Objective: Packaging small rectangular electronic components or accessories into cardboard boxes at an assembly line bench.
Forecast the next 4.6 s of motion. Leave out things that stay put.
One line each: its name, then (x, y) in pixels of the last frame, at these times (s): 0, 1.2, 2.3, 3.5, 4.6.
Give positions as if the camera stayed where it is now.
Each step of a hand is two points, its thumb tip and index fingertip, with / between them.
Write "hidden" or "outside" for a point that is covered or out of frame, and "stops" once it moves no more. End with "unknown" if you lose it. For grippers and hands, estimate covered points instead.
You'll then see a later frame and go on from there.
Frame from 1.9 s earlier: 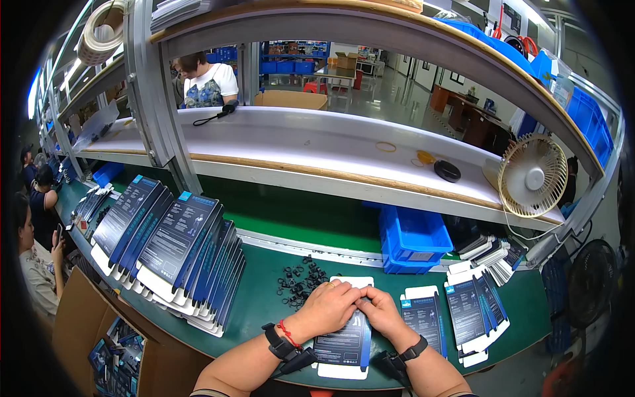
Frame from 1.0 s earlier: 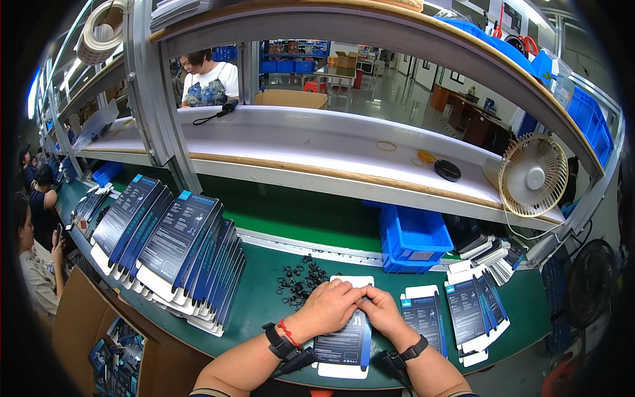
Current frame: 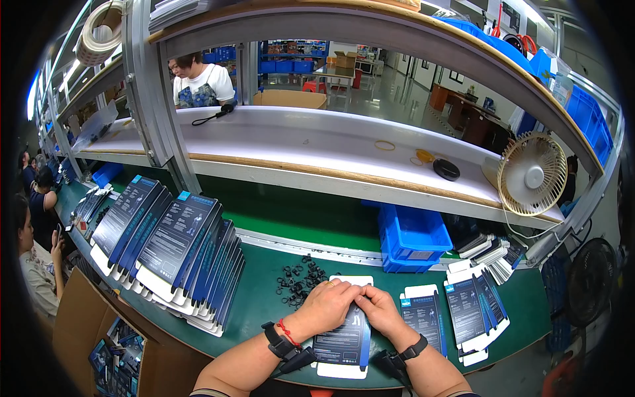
left hand: (350, 300)/(358, 291) (350, 298)/(357, 292) (349, 297)/(354, 292) (345, 291)/(344, 288) (339, 286)/(337, 286)
right hand: (355, 298)/(350, 297) (355, 297)/(351, 297) (355, 296)/(351, 296) (360, 294)/(371, 267) (351, 309)/(348, 296)

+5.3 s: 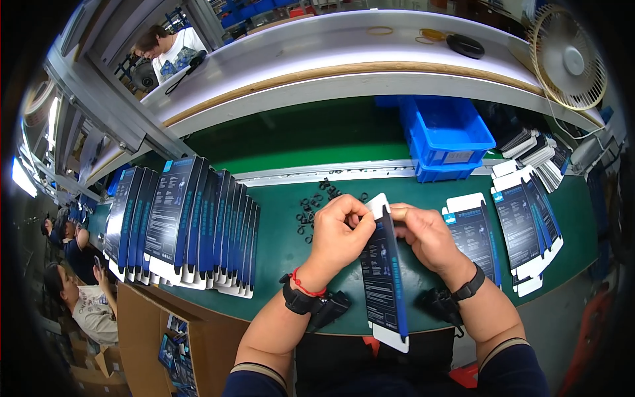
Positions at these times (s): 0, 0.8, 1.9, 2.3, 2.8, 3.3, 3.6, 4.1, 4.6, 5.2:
dark blue printed packaging box with white flaps: (383, 272) (383, 284) (367, 236) (361, 244) (356, 235) (353, 235) (356, 235) (357, 232) (369, 217) (368, 219)
left hand: (369, 214)/(363, 218) (386, 228)/(383, 227) (314, 184)/(350, 170) (309, 210)/(385, 185) (304, 189)/(374, 175) (286, 197)/(380, 180) (304, 200)/(381, 185) (314, 198)/(380, 184) (342, 187)/(369, 207) (346, 187)/(368, 203)
right hand: (397, 223)/(380, 214) (392, 228)/(397, 222) (384, 239)/(373, 234) (382, 248)/(369, 244) (377, 254)/(393, 272) (378, 249)/(389, 268) (376, 254)/(378, 265) (375, 256)/(379, 268) (387, 237)/(374, 243) (383, 241)/(372, 243)

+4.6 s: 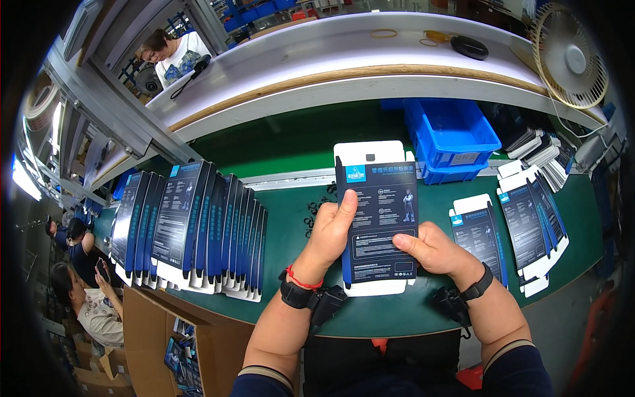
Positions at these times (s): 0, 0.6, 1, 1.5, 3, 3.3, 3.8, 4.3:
dark blue printed packaging box with white flaps: (377, 220) (376, 222) (391, 204) (398, 196) (416, 233) (410, 231) stops
left hand: (350, 190)/(377, 210) (353, 190)/(376, 206) (365, 204)/(381, 222) (377, 212)/(391, 222) (411, 209)/(413, 216) (403, 204)/(411, 205) stops
right hand: (395, 239)/(382, 246) (391, 244)/(380, 246) (398, 235)/(383, 226) (406, 228)/(390, 216) (440, 189)/(426, 186) (429, 185)/(416, 188) (426, 187)/(415, 195) (428, 183)/(418, 193)

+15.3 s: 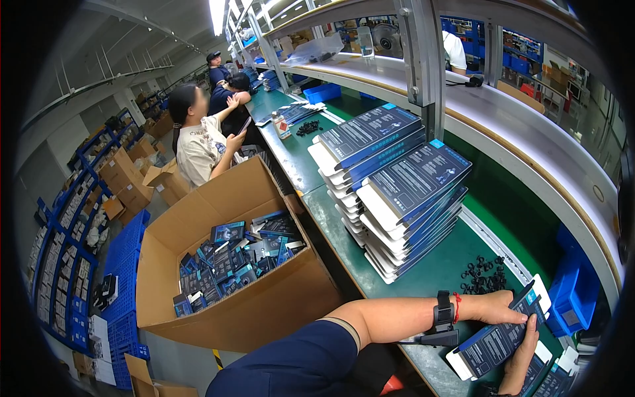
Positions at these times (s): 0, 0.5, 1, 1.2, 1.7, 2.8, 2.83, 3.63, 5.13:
right hand: (537, 314)/(525, 318) (537, 314)/(524, 319) (536, 315)/(525, 318) (535, 315)/(524, 319) (535, 315)/(524, 319) (536, 315)/(524, 319) (536, 315)/(525, 319) (533, 318)/(523, 318) (525, 316)/(510, 315)

